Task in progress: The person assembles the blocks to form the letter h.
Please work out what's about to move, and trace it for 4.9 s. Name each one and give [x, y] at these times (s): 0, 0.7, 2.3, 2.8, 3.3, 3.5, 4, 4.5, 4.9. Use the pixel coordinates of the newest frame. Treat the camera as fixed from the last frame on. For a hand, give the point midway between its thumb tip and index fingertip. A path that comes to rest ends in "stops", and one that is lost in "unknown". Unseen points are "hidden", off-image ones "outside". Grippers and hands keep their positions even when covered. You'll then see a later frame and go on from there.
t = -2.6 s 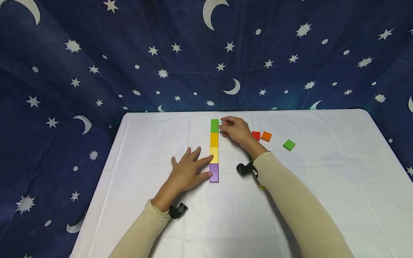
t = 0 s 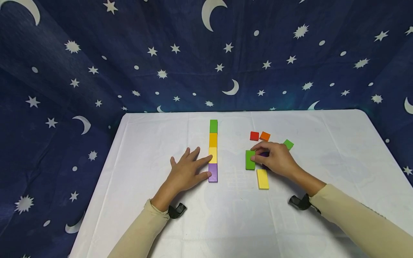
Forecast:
green rectangular block: [250, 160] [248, 170] stops
right hand: [254, 156] [251, 165] [250, 172] [251, 172] [251, 172] [251, 172] [251, 171] [261, 178] [263, 181]

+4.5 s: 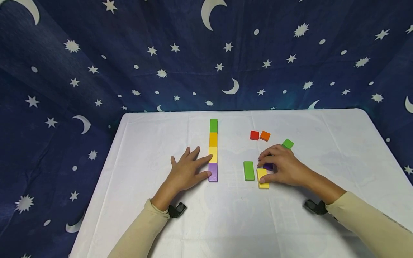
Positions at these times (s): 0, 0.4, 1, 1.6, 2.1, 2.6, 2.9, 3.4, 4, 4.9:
yellow rectangular block: [263, 178] [263, 179] [264, 180] [257, 163] [254, 150] [249, 148] [246, 149] [247, 150] stops
right hand: [261, 177] [263, 181] [265, 178] [259, 156] [257, 143] [252, 143] [250, 144] [250, 145] [250, 146] [252, 149]

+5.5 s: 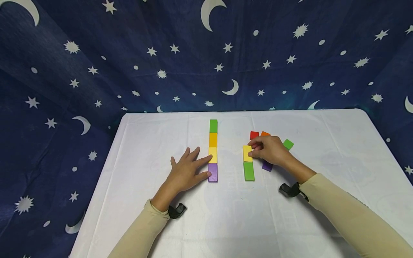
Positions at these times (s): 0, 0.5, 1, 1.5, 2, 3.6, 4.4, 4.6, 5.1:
right hand: [251, 151] [251, 151] [251, 151] [251, 151] [251, 151] [275, 140] [271, 156] [271, 158] [270, 161]

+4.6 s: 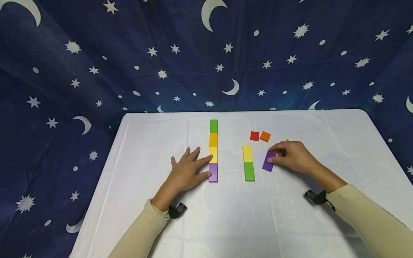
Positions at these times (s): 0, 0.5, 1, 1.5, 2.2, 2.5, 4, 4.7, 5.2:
dark purple rectangular block: [269, 161] [269, 163] [269, 158] [258, 148] [243, 137] [236, 134] [227, 133] stops
right hand: [271, 158] [271, 161] [269, 157] [260, 150] [242, 134] [236, 131] [231, 130] stops

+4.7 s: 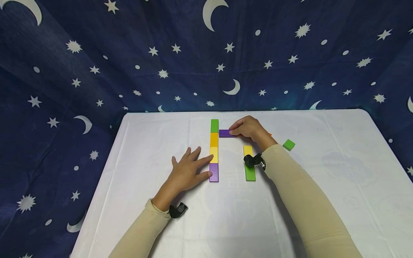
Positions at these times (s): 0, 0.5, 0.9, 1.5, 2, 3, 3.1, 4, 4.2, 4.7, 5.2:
right hand: [232, 132] [232, 131] [232, 132] [231, 132] [231, 132] [232, 130] [233, 129] [256, 128] [257, 131] [258, 134] [252, 131]

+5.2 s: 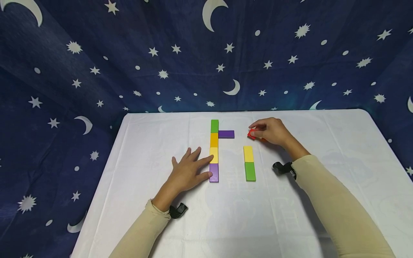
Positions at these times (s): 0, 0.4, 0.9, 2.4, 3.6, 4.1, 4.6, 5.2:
red square block: [252, 135] [246, 134] [241, 135] stops
right hand: [252, 131] [246, 131] [243, 132] [243, 133] [243, 132] [243, 132] [243, 132] [250, 127]

